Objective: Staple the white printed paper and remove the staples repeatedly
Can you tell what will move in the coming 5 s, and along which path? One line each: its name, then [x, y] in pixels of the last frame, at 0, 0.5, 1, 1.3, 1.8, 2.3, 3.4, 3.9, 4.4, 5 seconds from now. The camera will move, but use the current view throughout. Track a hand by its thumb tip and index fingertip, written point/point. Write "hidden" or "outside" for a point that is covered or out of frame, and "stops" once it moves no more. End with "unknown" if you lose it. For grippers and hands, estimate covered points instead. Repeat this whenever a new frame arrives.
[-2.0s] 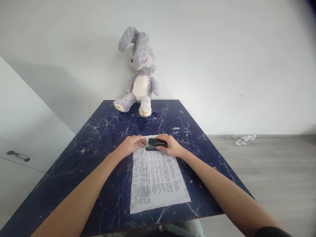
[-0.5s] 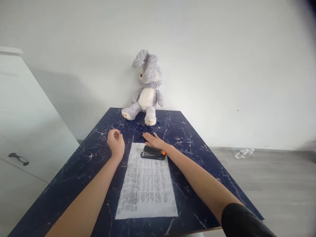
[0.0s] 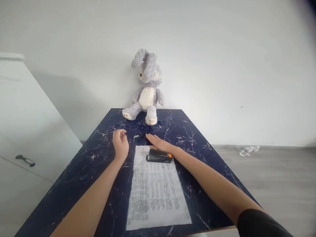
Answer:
black stapler with orange button: [159, 156] [159, 156] [184, 141] [186, 144] [185, 146] [184, 148] [183, 155] [180, 162] stops
white printed paper: [157, 186] [166, 188] [167, 185] [166, 185] [165, 185] [165, 185] [162, 184] [159, 182] stops
left hand: [124, 136]/[127, 133] [155, 151]/[158, 147] [155, 151]/[156, 150] [154, 149]/[157, 146] [153, 149]/[157, 147] [153, 148]/[157, 145] [167, 166]/[173, 159] stops
right hand: [150, 147]/[146, 137] [161, 137]/[156, 137] [183, 140]/[181, 133] [186, 145]/[182, 139] [185, 148]/[180, 143] [183, 150]/[178, 147] [176, 148]/[187, 155] [177, 157]/[186, 160] [177, 160]/[183, 163] [176, 160]/[183, 163]

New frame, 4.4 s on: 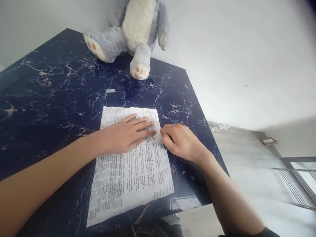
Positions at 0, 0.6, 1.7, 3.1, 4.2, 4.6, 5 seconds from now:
black stapler with orange button: [169, 139] [169, 138] hidden [135, 130] [133, 127] [135, 130] [132, 131]
white printed paper: [130, 161] [129, 161] [132, 164] [129, 180] stops
left hand: [144, 141]/[158, 132] [146, 142]/[157, 134] [145, 141]/[158, 134] [104, 96]/[113, 94] [121, 112]/[134, 109] [124, 106]/[132, 109] [91, 72]/[120, 93]
right hand: [165, 136]/[173, 142] [163, 135]/[171, 141] [162, 132]/[168, 143] [137, 114]/[135, 123] [128, 142]/[126, 121] [141, 154]/[125, 123] [143, 155]/[124, 124]

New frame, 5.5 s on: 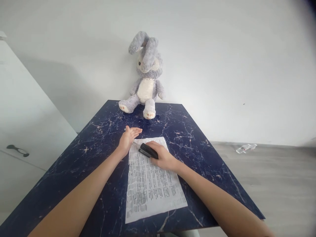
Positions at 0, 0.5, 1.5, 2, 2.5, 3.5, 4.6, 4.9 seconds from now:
black stapler with orange button: [149, 152] [151, 141] [155, 146] [157, 148] [157, 148] [154, 145] stops
small strip of staples: [127, 129] [127, 129] [127, 129] [127, 129] [129, 130] [140, 139] [142, 141] [141, 142]
left hand: [128, 124]/[140, 130] [144, 135]/[148, 134] [149, 142]/[149, 139] [128, 130]/[129, 125] [128, 133]/[132, 131] [144, 140]/[146, 140] [146, 144]/[147, 143] [145, 143]/[146, 143]
right hand: [153, 158]/[143, 149] [156, 146]/[146, 140] [156, 144]/[151, 137] [176, 130]/[174, 133] [176, 128]/[174, 126] [153, 149]/[151, 142] stops

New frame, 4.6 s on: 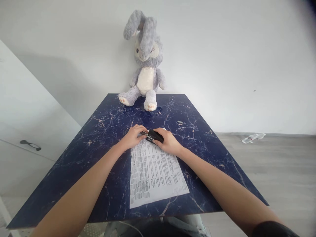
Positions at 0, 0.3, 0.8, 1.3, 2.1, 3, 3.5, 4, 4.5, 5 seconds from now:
black stapler with orange button: [155, 137] [155, 137] [162, 137] [154, 140] [167, 145] [167, 145] [168, 141] [187, 127] [190, 130] [191, 135]
white printed paper: [156, 169] [156, 169] [156, 169] [158, 167] [171, 170] [159, 172] [166, 175] [166, 171] [165, 168] [165, 168]
left hand: [146, 136]/[148, 134] [145, 135]/[147, 135] [146, 136]/[146, 133] [140, 128]/[141, 125] [114, 114]/[121, 119] [145, 130]/[146, 133] [152, 138]/[153, 137] [151, 137]/[153, 135] [149, 134]/[150, 133] [149, 134]/[150, 132]
right hand: [154, 141]/[151, 133] [154, 141]/[151, 133] [159, 139]/[156, 133] [153, 144]/[150, 136] [161, 129]/[161, 121] [158, 133]/[154, 126] [167, 151]/[168, 145] [186, 122]/[182, 121] [186, 132]/[181, 131] [192, 144]/[181, 133]

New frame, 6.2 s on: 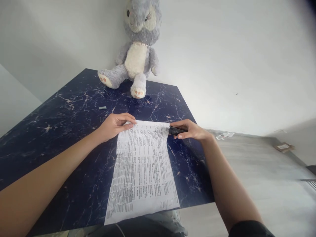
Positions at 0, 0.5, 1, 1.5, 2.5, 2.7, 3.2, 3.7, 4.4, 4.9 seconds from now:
black stapler with orange button: [177, 132] [176, 131] [172, 131] [174, 122] [147, 138] [147, 138] [146, 136] [146, 126] [147, 133] [147, 134]
white printed paper: [143, 169] [141, 169] [139, 167] [140, 162] [141, 156] stops
left hand: [134, 126]/[136, 124] [134, 127]/[137, 125] [133, 124]/[135, 123] [134, 131]/[136, 125] [129, 114]/[136, 118] [128, 111]/[136, 119] [122, 107]/[133, 115] [134, 122]/[136, 120] [138, 129]/[134, 123] [119, 114]/[121, 110]
right hand: [177, 138]/[167, 128] [174, 137]/[166, 130] [168, 134]/[164, 130] [175, 115]/[168, 121] [160, 140]/[150, 133] [160, 142]/[150, 134] [151, 140]/[139, 131] [153, 130]/[141, 128] [143, 139]/[144, 122] [164, 120]/[159, 114]

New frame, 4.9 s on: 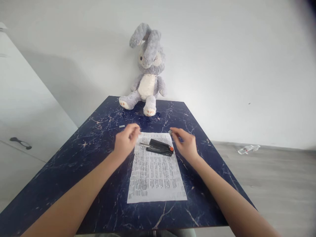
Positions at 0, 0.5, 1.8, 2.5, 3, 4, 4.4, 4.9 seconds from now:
black stapler with orange button: [160, 147] [160, 147] [159, 147] [159, 146] [158, 152] [122, 161] stops
white printed paper: [156, 167] [156, 167] [156, 167] [156, 167] [156, 167] [168, 168] [133, 180] [126, 182]
small strip of staples: [170, 132] [185, 131] [180, 127] [180, 127] [180, 127] hidden hidden hidden
small strip of staples: [122, 126] [125, 129] [142, 142] hidden hidden hidden hidden hidden
left hand: [138, 131]/[139, 128] [124, 130]/[126, 130] [147, 146]/[148, 145] [144, 148]/[148, 142] [151, 154]/[150, 146] [112, 117]/[114, 121] [104, 117]/[106, 121] [107, 117]/[107, 121]
right hand: [174, 135]/[170, 130] [185, 130]/[184, 129] [160, 152]/[158, 145] [161, 150]/[161, 146] [157, 156]/[156, 151] [162, 133]/[166, 126] [123, 138]/[123, 130] [121, 138]/[112, 136]

